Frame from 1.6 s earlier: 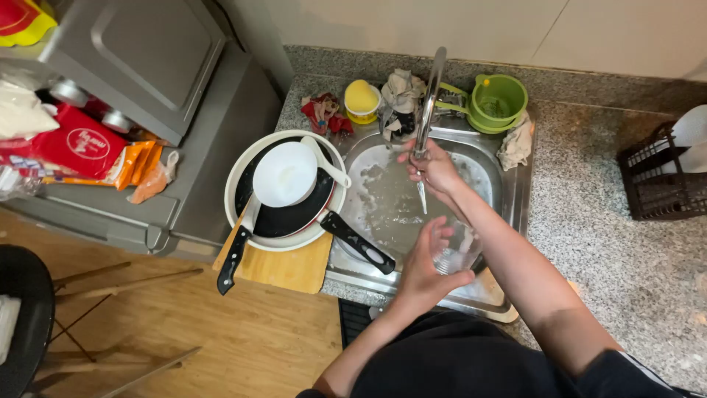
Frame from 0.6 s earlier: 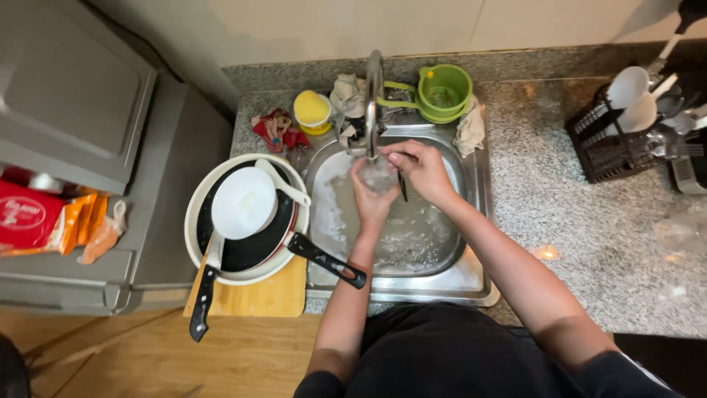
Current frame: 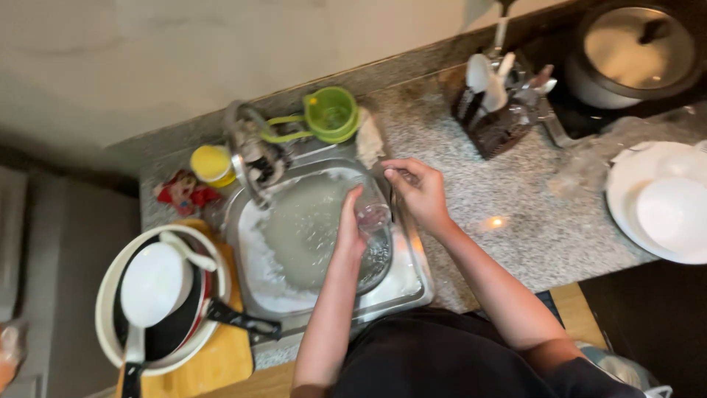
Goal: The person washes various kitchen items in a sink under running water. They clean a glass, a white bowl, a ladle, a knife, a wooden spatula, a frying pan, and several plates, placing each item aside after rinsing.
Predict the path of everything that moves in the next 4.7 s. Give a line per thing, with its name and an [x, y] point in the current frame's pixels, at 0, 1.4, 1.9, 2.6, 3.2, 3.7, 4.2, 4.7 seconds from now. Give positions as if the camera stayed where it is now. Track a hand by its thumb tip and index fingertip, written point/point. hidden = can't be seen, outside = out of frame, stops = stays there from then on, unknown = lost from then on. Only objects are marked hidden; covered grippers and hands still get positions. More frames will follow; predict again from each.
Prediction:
clear drinking glass: [372, 214] [478, 155] [349, 204] [276, 224] [283, 223] [278, 235] [268, 225] [265, 221]
small metal cutlery piece: [392, 199] [526, 117] hidden hidden hidden hidden hidden hidden
left hand: [360, 185]/[361, 194] [498, 145]/[468, 131] [367, 199]/[316, 188] [234, 215]/[258, 205] [272, 199]/[290, 202] [249, 206]/[287, 217] [242, 204]/[263, 203] [249, 199]/[260, 198]
right hand: [386, 176]/[384, 167] [518, 113]/[514, 105] [363, 182]/[350, 195] [274, 208]/[269, 200] [242, 209]/[257, 202] [287, 230]/[286, 229] [256, 233]/[257, 214] [265, 239]/[264, 233]

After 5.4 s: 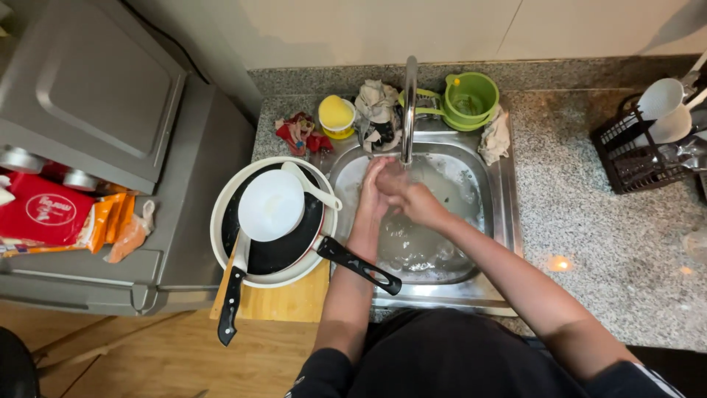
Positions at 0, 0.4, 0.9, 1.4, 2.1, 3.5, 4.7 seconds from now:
clear drinking glass: [391, 180] [396, 176] [396, 178] [400, 189] [413, 177] [511, 215] [547, 158]
left hand: [383, 159]/[386, 157] [381, 154]/[395, 151] [378, 156]/[389, 158] [392, 159]/[414, 170] [438, 183]/[404, 168] [513, 181]/[512, 178] [546, 176]/[531, 160]
right hand: [390, 200]/[384, 193] [387, 196]/[385, 179] [400, 200]/[396, 191] [392, 172]/[399, 156] [423, 170]/[408, 184] [522, 215]/[521, 219] [569, 181]/[593, 156]

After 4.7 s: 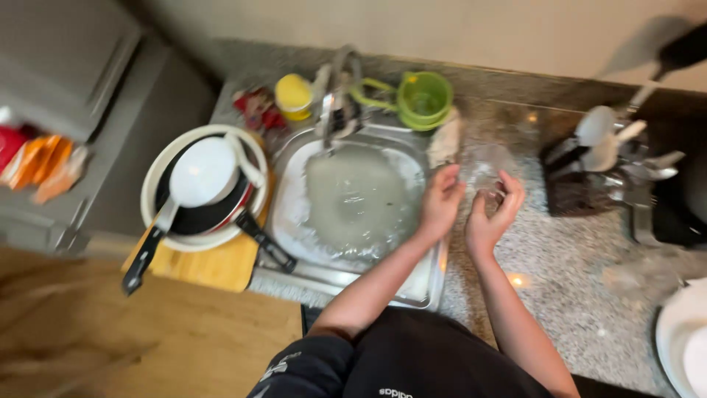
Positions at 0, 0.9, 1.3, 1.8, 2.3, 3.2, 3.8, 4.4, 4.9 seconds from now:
small white bowl: [203, 172] [203, 173] [205, 172] [248, 162] [338, 166] [364, 177] [340, 170] [341, 172] [363, 169]
left hand: [464, 185]/[455, 167] [174, 203]/[155, 190] [163, 210]/[148, 194] [155, 195]/[149, 178] [277, 213]/[277, 189] [326, 167]/[333, 171] [312, 173]/[326, 170] [292, 162]/[303, 158] [348, 164]/[341, 145]
right hand: [479, 193]/[499, 171] [220, 201]/[205, 190] [201, 187]/[202, 193] [238, 187]/[234, 190] [340, 194]/[334, 202] [345, 145]/[346, 147] [336, 161]/[340, 138] [355, 139]/[351, 142] [383, 159]/[378, 161]

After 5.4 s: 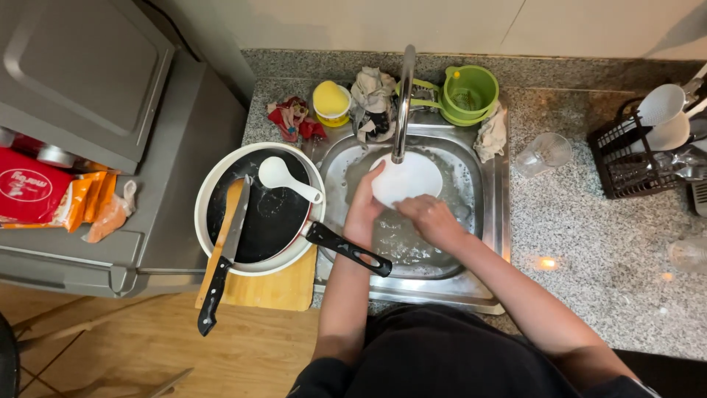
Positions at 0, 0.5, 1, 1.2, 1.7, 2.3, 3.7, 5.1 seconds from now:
small white bowl: [407, 180] [407, 179] [402, 194] [392, 185] [415, 181] [413, 173] [412, 177] [401, 183]
left hand: [383, 161]/[390, 167] [369, 168]/[373, 166] [354, 182]/[387, 175] [367, 188]/[390, 183] [376, 171]/[391, 167] [401, 154]/[390, 144] [369, 169]/[378, 168] [366, 174]/[378, 168]
right hand: [410, 208]/[400, 211] [376, 220]/[372, 189] [410, 167]/[411, 159] [400, 186]/[392, 179] [380, 165]/[382, 158] [433, 150]/[431, 156] [380, 209]/[371, 179] [402, 143]/[407, 153]

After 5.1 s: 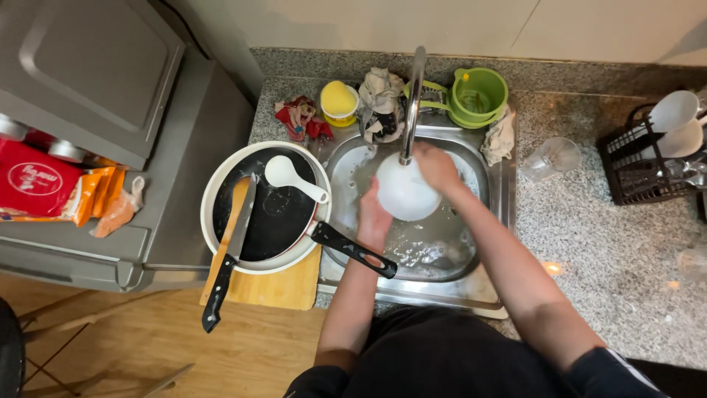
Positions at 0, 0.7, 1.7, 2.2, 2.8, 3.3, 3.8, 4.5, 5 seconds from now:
small white bowl: [408, 186] [428, 187] [410, 193] [454, 213] [558, 207] [567, 221] stops
white plastic ladle: [292, 178] [292, 178] [292, 178] [292, 178] [292, 178] [292, 178] [291, 183] [402, 182] [414, 198]
left hand: [373, 176]/[384, 171] [424, 170]/[428, 153] [385, 182]/[395, 180] [455, 207]/[454, 206] [522, 208]/[520, 194] [547, 241]/[541, 226] [309, 202]/[305, 203] [393, 208]/[376, 204] [438, 208]/[384, 202]
right hand: [409, 146]/[414, 156] [427, 176]/[420, 179] [437, 195]/[444, 153] [481, 225]/[478, 207] [578, 224]/[588, 215] [550, 221]/[556, 204] [327, 206]/[332, 192] [426, 228]/[423, 218] [447, 242]/[443, 228]

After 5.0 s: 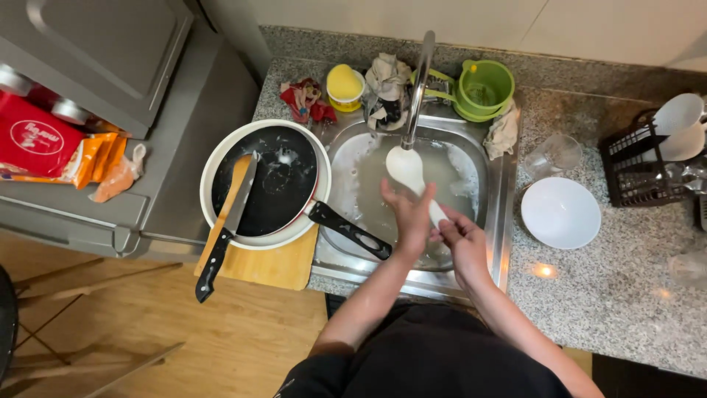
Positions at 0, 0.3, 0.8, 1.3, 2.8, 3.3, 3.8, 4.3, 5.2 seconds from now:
white plastic ladle: [412, 179] [415, 177] [405, 186] [407, 182] [523, 168] [564, 201] [534, 217] stops
left hand: [435, 186]/[383, 179] [413, 148]/[398, 148] [383, 142]/[398, 147] [404, 155]/[400, 153] [500, 206]/[494, 213] [538, 241]/[531, 213] [525, 236]/[520, 206] [300, 214]/[300, 202] [222, 236]/[220, 250]
right hand: [442, 221]/[439, 208] [438, 225]/[436, 212] [387, 151]/[386, 145] [403, 170]/[410, 143] [535, 176]/[545, 175] [550, 211]/[581, 210] [533, 199]/[563, 176] [390, 197]/[386, 181] [233, 220]/[243, 195]

